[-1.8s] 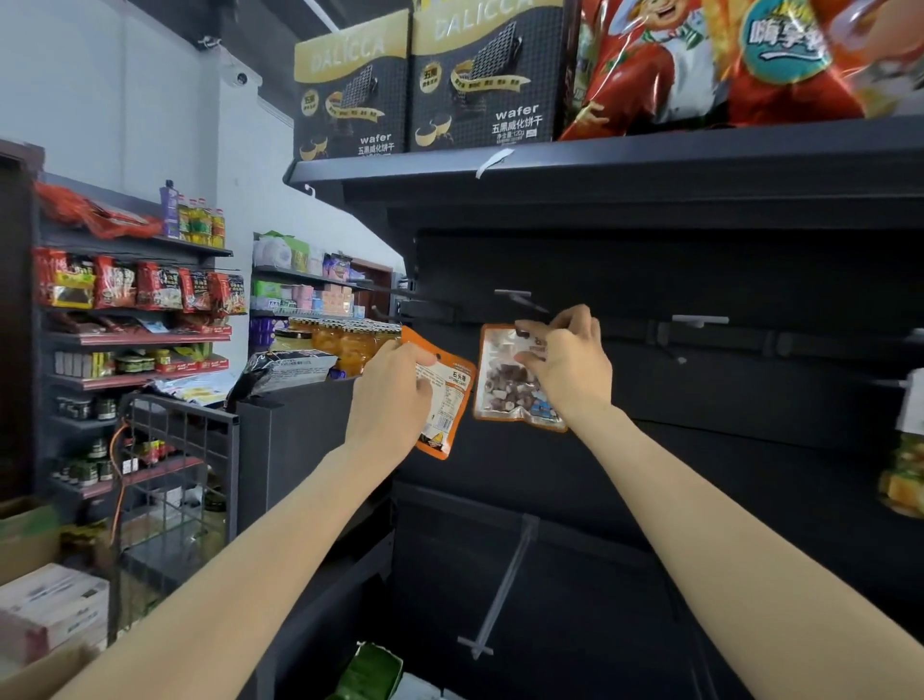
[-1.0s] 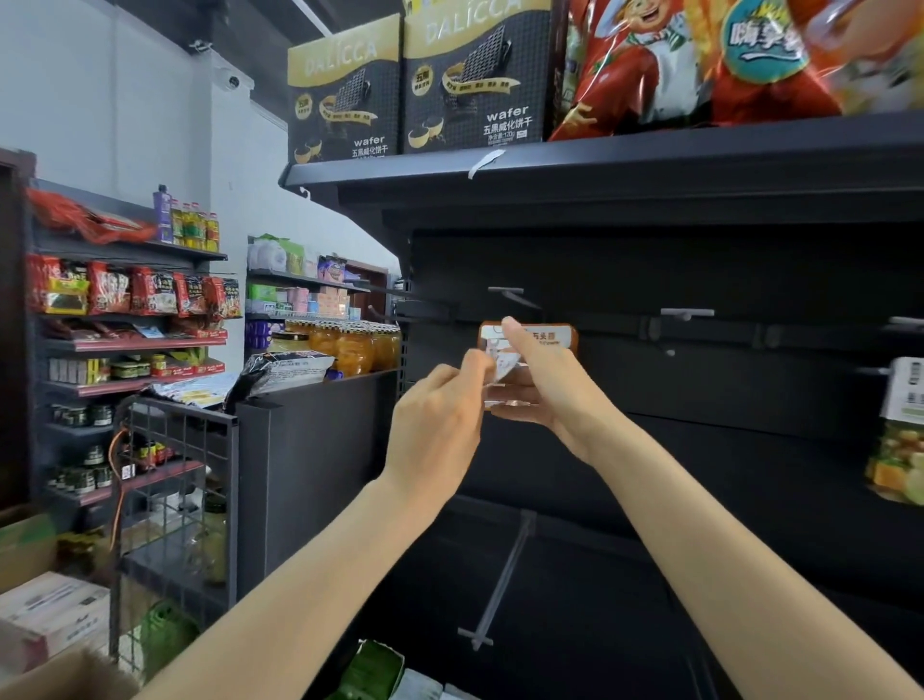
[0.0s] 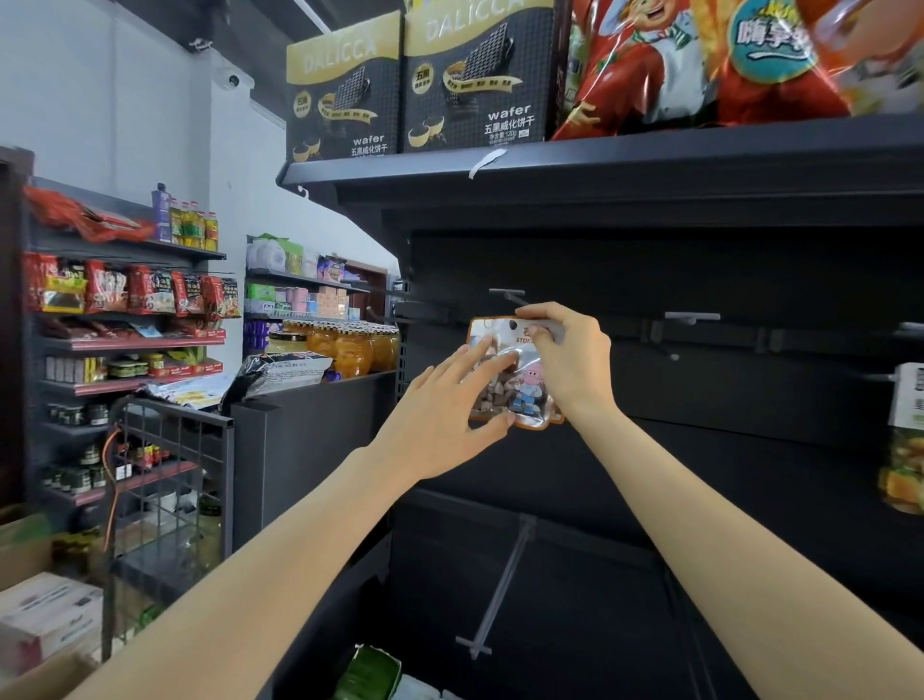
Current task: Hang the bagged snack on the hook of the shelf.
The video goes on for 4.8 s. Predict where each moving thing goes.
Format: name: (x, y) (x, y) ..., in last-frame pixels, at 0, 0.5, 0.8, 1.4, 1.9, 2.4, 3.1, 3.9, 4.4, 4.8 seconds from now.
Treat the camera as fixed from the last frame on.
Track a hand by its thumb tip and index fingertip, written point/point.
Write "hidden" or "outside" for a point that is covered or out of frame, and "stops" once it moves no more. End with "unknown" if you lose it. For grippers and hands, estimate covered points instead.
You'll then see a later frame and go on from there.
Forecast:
orange-edged pink and yellow candy packet: hidden hidden hidden hidden hidden hidden outside (237, 540) (598, 469) (665, 466)
orange-edged green and orange candy packet: hidden hidden hidden hidden outside outside outside (199, 488) (522, 554) (574, 492)
left hand: (510, 409)/(514, 345) (494, 414)/(514, 360) (476, 372)/(480, 345) (81, 593)/(94, 581) outside outside outside (233, 495)/(207, 503) (532, 460)/(516, 462) (632, 408)/(594, 403)
right hand: (541, 323)/(520, 306) (527, 362)/(529, 314) (524, 374)/(516, 353) (164, 544)/(151, 545) outside outside outside (229, 512)/(258, 501) (627, 469)/(683, 440) (716, 436)/(715, 387)

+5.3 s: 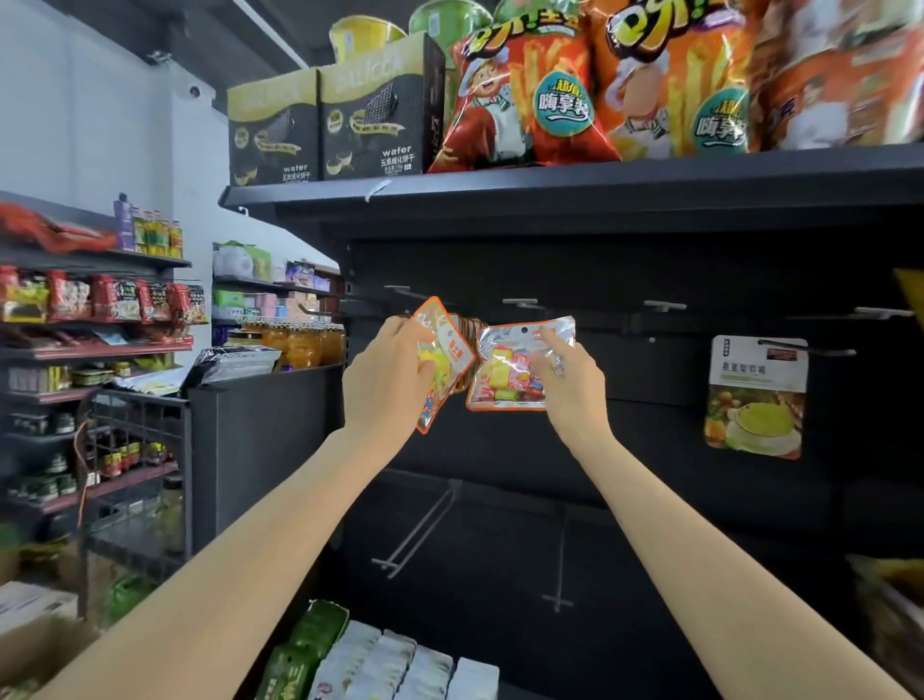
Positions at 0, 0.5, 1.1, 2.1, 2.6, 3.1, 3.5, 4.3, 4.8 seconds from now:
orange-edged pink and yellow candy packet: (520, 365) (521, 369) (536, 355) (571, 323) stops
orange-edged green and orange candy packet: (436, 361) (440, 367) (469, 349) (516, 377) (520, 375) (537, 358) stops
left hand: (432, 349)/(423, 324) (435, 356)/(429, 336) (465, 330)/(461, 315) (503, 360)/(499, 326) (505, 359)/(501, 328) (525, 372)/(524, 336) (528, 364)/(526, 341) (212, 512)/(219, 512) outside
right hand: (539, 350)/(545, 322) (535, 352)/(538, 325) (548, 378)/(552, 325) (537, 334)/(534, 323) (542, 333)/(539, 319) (565, 369)/(559, 323) (562, 364)/(553, 341) (274, 506)/(253, 510) (11, 690)/outside

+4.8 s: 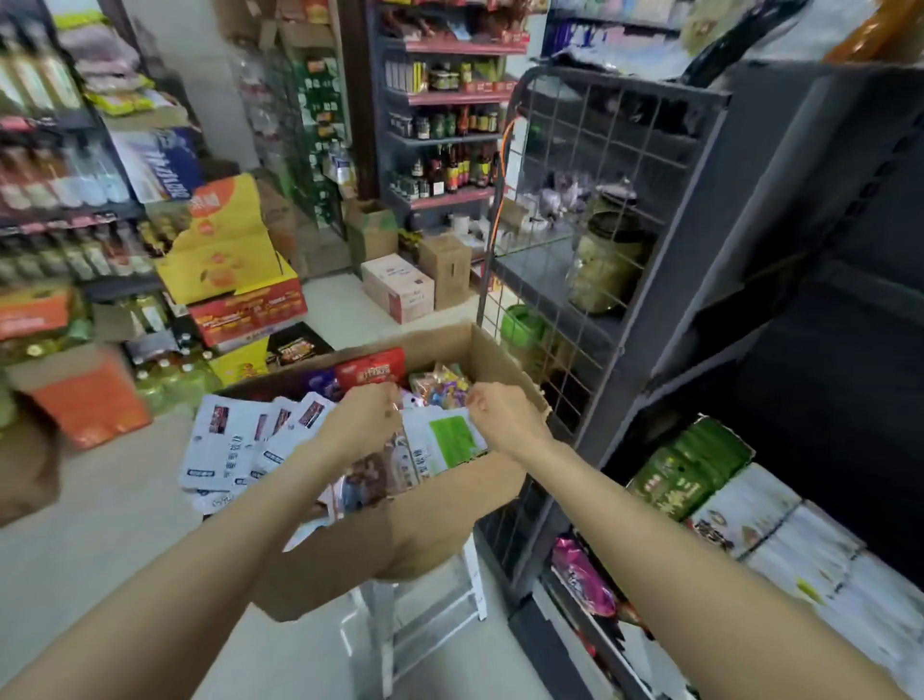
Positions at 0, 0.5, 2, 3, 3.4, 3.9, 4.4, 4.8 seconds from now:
orange-edged stone candy packet: (375, 473) (369, 452) hidden hidden hidden hidden hidden hidden
white and green soft candy pouch: (443, 440) (422, 446) hidden hidden hidden hidden hidden hidden
left hand: (392, 412)/(394, 416) (380, 434)/(372, 415) unknown
right hand: (481, 403)/(470, 405) (420, 446)/(414, 416) unknown

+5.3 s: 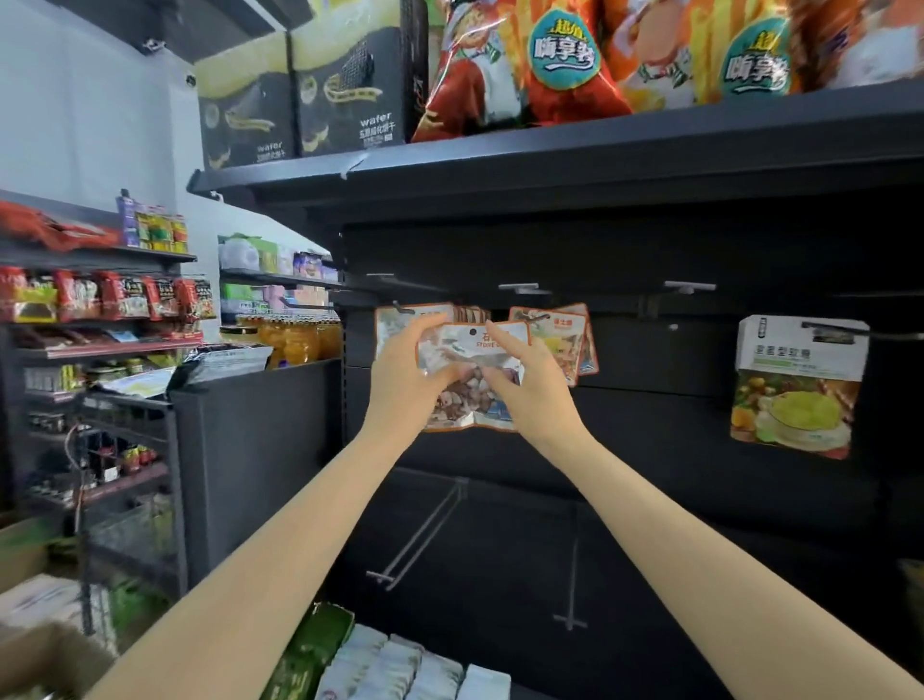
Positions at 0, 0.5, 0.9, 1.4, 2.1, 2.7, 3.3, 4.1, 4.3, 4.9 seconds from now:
orange-edged stone candy packet: (472, 377) (400, 343) (393, 346) (407, 350) (417, 346) hidden hidden hidden hidden (416, 348)
white and green soft candy pouch: hidden hidden hidden hidden hidden hidden outside outside (69, 621) (390, 502)
white and green soft candy pouch: hidden hidden hidden hidden hidden hidden outside outside outside (356, 507)
left hand: (470, 357)/(447, 311) (389, 322)/(374, 285) (382, 329)/(368, 290) (391, 335)/(377, 295) (384, 344)/(386, 317) outside outside outside (32, 556)/(68, 545) (332, 428)/(345, 433)
right hand: (489, 364)/(487, 316) (406, 329)/(413, 286) (399, 331)/(402, 285) (411, 340)/(419, 294) (412, 354)/(412, 336) (62, 592)/(45, 597) outside outside (60, 561)/(79, 548) (346, 490)/(338, 469)

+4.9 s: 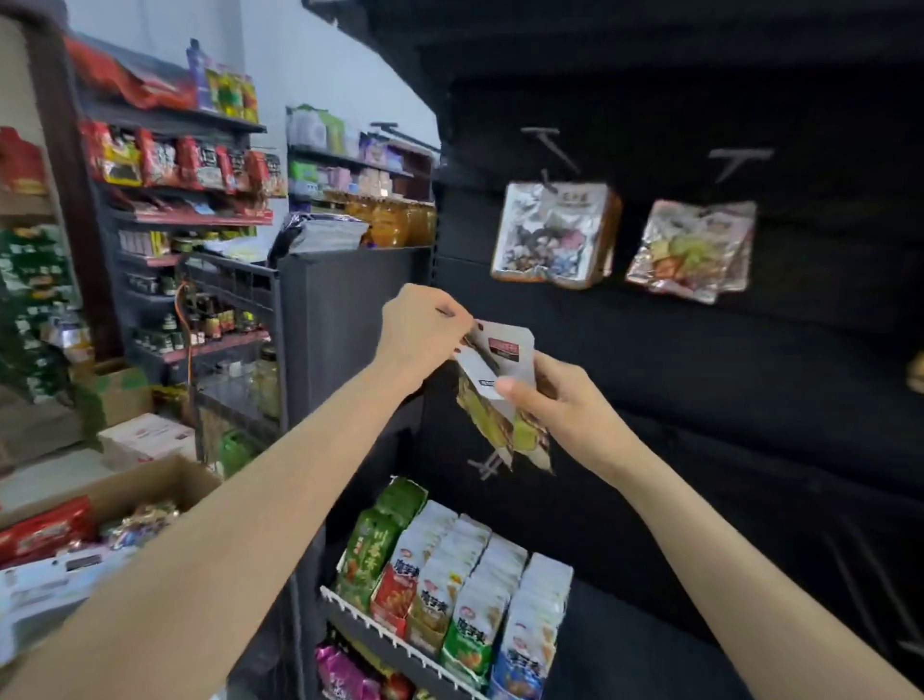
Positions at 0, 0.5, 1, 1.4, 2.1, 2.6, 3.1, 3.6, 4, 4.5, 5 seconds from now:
white and green soft candy pouch: (517, 397) (892, 447) outside outside outside outside outside hidden hidden hidden hidden
white and green soft candy pouch: (488, 397) (777, 404) outside outside outside outside outside outside outside outside outside
left hand: (459, 311)/(473, 319) (810, 286)/(784, 316) outside outside outside outside outside outside outside outside outside
right hand: (490, 378)/(476, 355) (882, 352)/(874, 342) outside outside outside outside outside outside outside outside outside

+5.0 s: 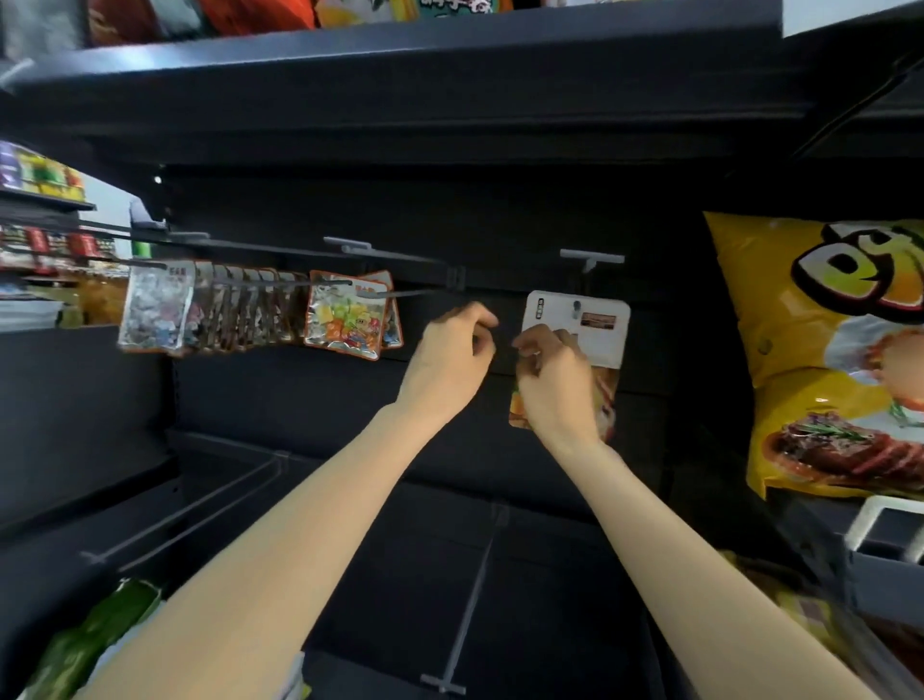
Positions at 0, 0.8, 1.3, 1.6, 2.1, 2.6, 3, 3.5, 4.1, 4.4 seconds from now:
white and green soft candy pouch: hidden outside outside outside outside outside outside (102, 513) (382, 440) (394, 433)
white and pink chocolate candy pouch: hidden hidden outside outside outside outside outside (316, 530) (563, 409) (571, 417)
left hand: (487, 336)/(496, 320) outside outside outside outside outside outside (183, 366)/(166, 403) (386, 302)/(391, 318) (402, 301)/(404, 306)
right hand: (529, 359)/(517, 342) outside outside outside outside outside outside (319, 376)/(322, 427) (591, 279)/(587, 314) (606, 291)/(600, 312)

